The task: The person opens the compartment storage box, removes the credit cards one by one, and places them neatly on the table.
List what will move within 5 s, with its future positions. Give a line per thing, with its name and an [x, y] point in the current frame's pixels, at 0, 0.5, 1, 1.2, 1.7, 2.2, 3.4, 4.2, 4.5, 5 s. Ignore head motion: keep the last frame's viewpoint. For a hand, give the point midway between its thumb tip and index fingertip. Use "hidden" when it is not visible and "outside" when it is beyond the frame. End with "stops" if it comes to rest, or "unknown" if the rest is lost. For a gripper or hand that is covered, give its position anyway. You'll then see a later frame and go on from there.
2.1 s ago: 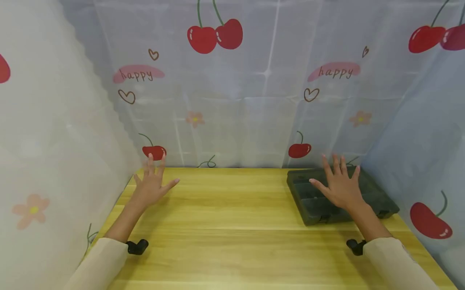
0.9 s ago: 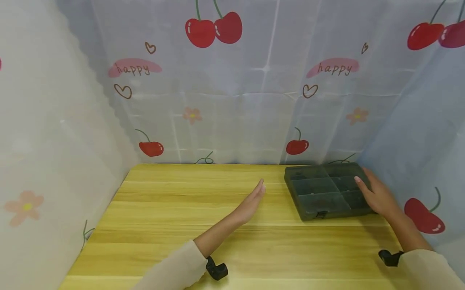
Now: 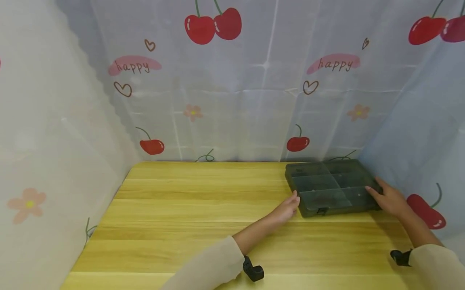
gray translucent compartment storage box: [333, 188] [333, 187] [326, 190] [322, 192] [310, 196] [293, 200] [257, 206] [245, 204] stops
left hand: [300, 194] [302, 196] [293, 199] [288, 202] [273, 206] [251, 211] [211, 215] [197, 212] [197, 211] [200, 195]
right hand: [375, 181] [373, 185] [367, 189] [363, 192] [352, 197] [336, 203] [302, 212] [288, 210] [289, 209] [290, 213]

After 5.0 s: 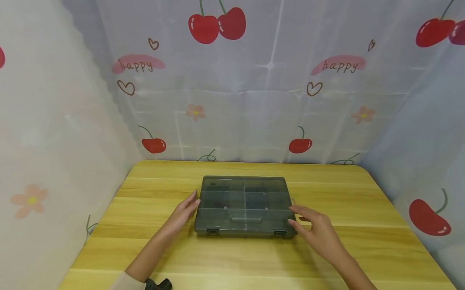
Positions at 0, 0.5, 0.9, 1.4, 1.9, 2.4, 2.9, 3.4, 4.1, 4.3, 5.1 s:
right hand: [291, 215] [286, 224] [284, 227] [286, 232] [286, 234] [286, 234] [286, 234] [286, 236] [286, 242] [286, 242] [278, 228]

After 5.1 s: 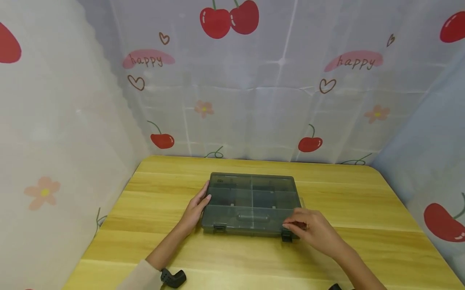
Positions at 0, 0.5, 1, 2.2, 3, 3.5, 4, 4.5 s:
right hand: [286, 228] [264, 227] [245, 230] [225, 227] stops

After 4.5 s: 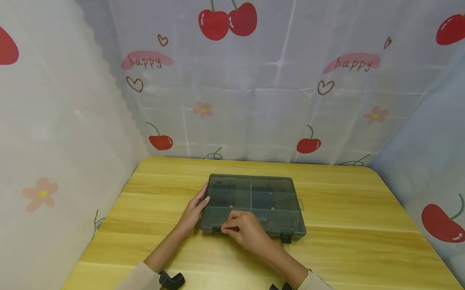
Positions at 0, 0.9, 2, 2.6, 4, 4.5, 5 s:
left hand: [210, 189] [210, 189] [209, 188] [200, 194] [199, 215] stops
right hand: [223, 231] [224, 237] [232, 231] [271, 213] [301, 222] stops

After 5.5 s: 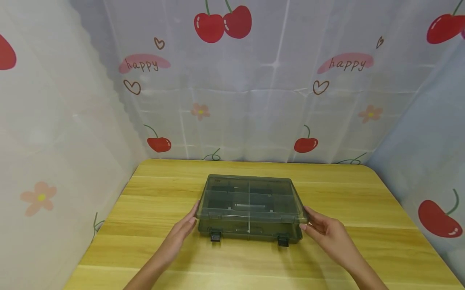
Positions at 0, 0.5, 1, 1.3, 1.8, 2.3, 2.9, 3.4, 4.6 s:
gray translucent compartment storage box: [250, 206] [250, 206] [250, 206] [250, 206] [250, 205] [250, 204] [250, 201] [250, 200] [250, 196]
left hand: [198, 208] [200, 205] [201, 199] [201, 193] [201, 181] [202, 174] [203, 165] [206, 159] [211, 166]
right hand: [303, 214] [306, 211] [309, 203] [310, 197] [309, 186] [309, 176] [307, 166] [306, 158] [297, 167]

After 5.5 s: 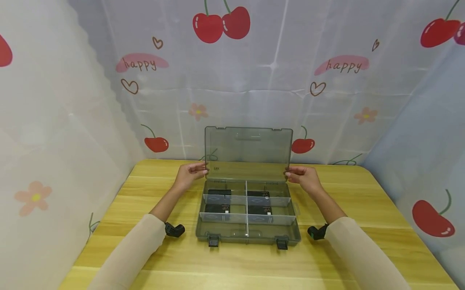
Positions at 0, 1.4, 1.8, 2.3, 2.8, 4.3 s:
gray translucent compartment storage box: [247, 196] [246, 207] stops
left hand: [209, 168] [207, 180] [207, 181] [202, 181] [200, 192] [203, 200]
right hand: [289, 171] [286, 181] [285, 182] [286, 182] [286, 182] [279, 190]

